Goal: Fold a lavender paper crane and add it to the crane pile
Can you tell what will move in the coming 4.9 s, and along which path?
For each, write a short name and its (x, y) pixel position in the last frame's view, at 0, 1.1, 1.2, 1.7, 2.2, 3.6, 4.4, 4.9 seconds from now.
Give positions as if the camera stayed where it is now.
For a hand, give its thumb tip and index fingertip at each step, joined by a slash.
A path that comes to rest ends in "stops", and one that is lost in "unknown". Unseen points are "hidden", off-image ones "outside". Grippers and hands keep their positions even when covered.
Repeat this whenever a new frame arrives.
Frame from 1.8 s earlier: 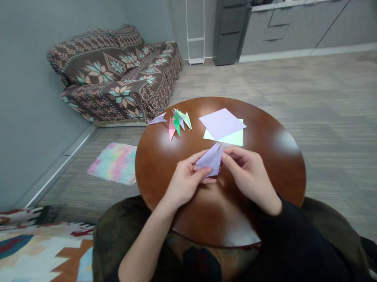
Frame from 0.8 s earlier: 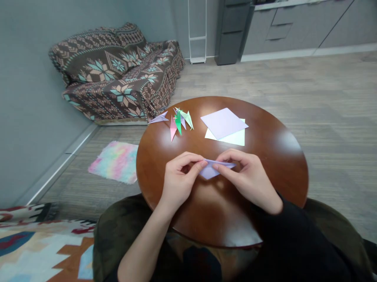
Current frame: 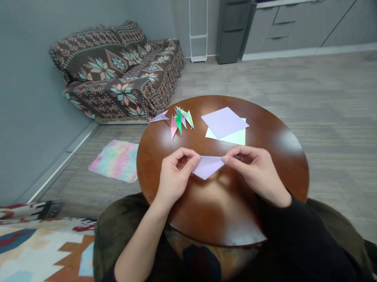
folded lavender paper: (207, 166) (209, 169) (209, 170) (219, 172) (220, 164) (223, 160) (219, 162) (209, 163)
left hand: (201, 157)/(198, 161) (206, 167)/(199, 162) (206, 166)/(199, 164) (211, 169)/(203, 169) (204, 163)/(197, 161) (224, 176)/(220, 174) (216, 168)/(212, 169) (215, 154)/(210, 158)
right hand: (223, 158)/(226, 163) (213, 169)/(214, 163) (214, 168)/(216, 161) (213, 171)/(219, 173) (227, 155)/(228, 160) (214, 167)/(218, 163) (216, 163)/(219, 163) (211, 170)/(216, 178)

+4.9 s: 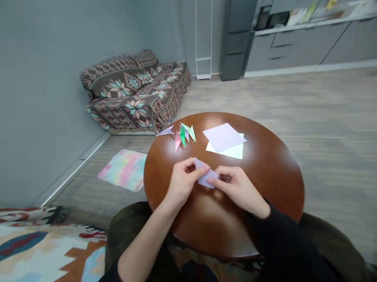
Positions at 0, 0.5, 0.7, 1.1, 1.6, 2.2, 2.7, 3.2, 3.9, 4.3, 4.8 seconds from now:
folded lavender paper: (206, 175) (206, 140) (209, 140) (209, 139) (207, 145) (208, 146) (219, 139) (214, 144) (212, 133) stops
left hand: (210, 167)/(207, 170) (211, 126)/(209, 131) (213, 126)/(212, 133) (207, 128)/(207, 133) (216, 139)/(208, 136) (216, 137)/(214, 140) (214, 140)/(213, 143) (219, 143)/(219, 146) (217, 138)/(215, 132) (215, 134)/(209, 131) (213, 133)/(211, 132)
right hand: (207, 181)/(212, 188) (207, 137)/(211, 143) (209, 133)/(210, 140) (209, 134)/(211, 141) (214, 133)/(214, 139) (215, 135)/(216, 140) (227, 128)/(228, 131) (217, 133)/(220, 137) (217, 134)/(218, 134) stops

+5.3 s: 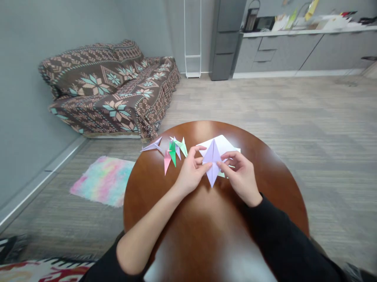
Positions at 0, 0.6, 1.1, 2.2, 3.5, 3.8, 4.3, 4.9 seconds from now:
folded lavender paper: (213, 161) (213, 163) (214, 159) (205, 170) (211, 165) (213, 167) (212, 168) (205, 165)
left hand: (215, 163)/(207, 152) (216, 163)/(210, 171) (202, 149)/(208, 154) (209, 156)/(214, 161) (215, 164)/(210, 162) (217, 168)/(214, 165) (214, 170)/(215, 167) (209, 167)/(207, 163)
right hand: (218, 162)/(222, 160) (214, 164)/(220, 174) (222, 161)/(218, 167) (212, 175)/(210, 172) (216, 164)/(218, 169) (213, 168)/(216, 175) (215, 169)/(217, 174) (221, 170)/(221, 171)

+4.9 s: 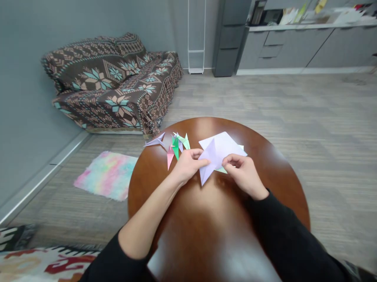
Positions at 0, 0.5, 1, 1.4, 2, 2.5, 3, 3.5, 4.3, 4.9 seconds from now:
folded lavender paper: (209, 161) (218, 164) (227, 160) (216, 165) (214, 159) (214, 163) (215, 163) (220, 158) (218, 158) (217, 157)
left hand: (212, 163)/(210, 159) (216, 167)/(213, 167) (207, 164)/(207, 165) (216, 160)/(216, 160) (217, 159)/(213, 158) (215, 157)/(213, 159) (216, 163)/(214, 156) (212, 154)/(211, 149) (215, 155)/(215, 156) (210, 150)/(208, 153)
right hand: (224, 165)/(224, 167) (218, 162)/(219, 167) (224, 160)/(225, 166) (225, 161)/(215, 161) (221, 159)/(221, 168) (220, 159)/(224, 150) (220, 159)/(225, 158) (227, 155)/(232, 155) (224, 157)/(225, 157) (222, 156)/(221, 150)

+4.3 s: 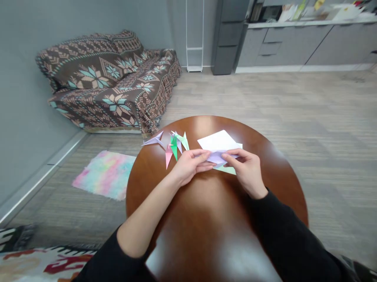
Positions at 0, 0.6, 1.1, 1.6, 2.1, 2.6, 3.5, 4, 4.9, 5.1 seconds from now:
folded lavender paper: (217, 157) (215, 155) (214, 158) (217, 159) (215, 155) (218, 153) (214, 161) (214, 158) (214, 162) (215, 165)
left hand: (213, 153)/(213, 154) (208, 148)/(206, 152) (213, 151)/(211, 154) (216, 157)/(216, 154) (214, 159)/(208, 144) (219, 164)/(209, 143) (215, 164)/(211, 166) (215, 159)/(215, 159) (217, 161)/(212, 158) (218, 163)/(215, 159)
right hand: (222, 155)/(223, 156) (220, 155)/(219, 148) (219, 156)/(216, 154) unknown

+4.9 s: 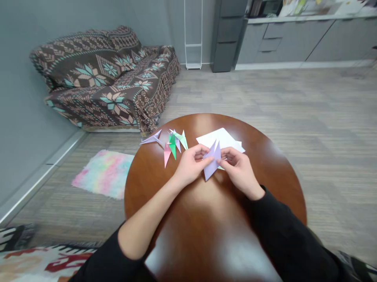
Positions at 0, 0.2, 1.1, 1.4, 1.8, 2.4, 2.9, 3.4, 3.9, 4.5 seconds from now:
folded lavender paper: (213, 160) (214, 163) (217, 156) (225, 152) (225, 152) (210, 147) (208, 154) (210, 156) (207, 162) (208, 157)
left hand: (215, 160)/(211, 157) (217, 161)/(213, 158) (220, 161)/(217, 160) (216, 156)/(211, 161) (217, 158)/(212, 162) (198, 139)/(203, 142) (206, 153)/(209, 151) (209, 153)/(212, 153) (203, 156)/(208, 154) (206, 150)/(205, 144)
right hand: (215, 160)/(217, 158) (215, 158)/(220, 162) (217, 156)/(217, 155) (227, 149)/(229, 150) (236, 145)/(240, 151) (227, 150)/(227, 152) (215, 161)/(212, 154) (219, 158)/(219, 157) (208, 167)/(208, 164) (215, 157)/(214, 157)

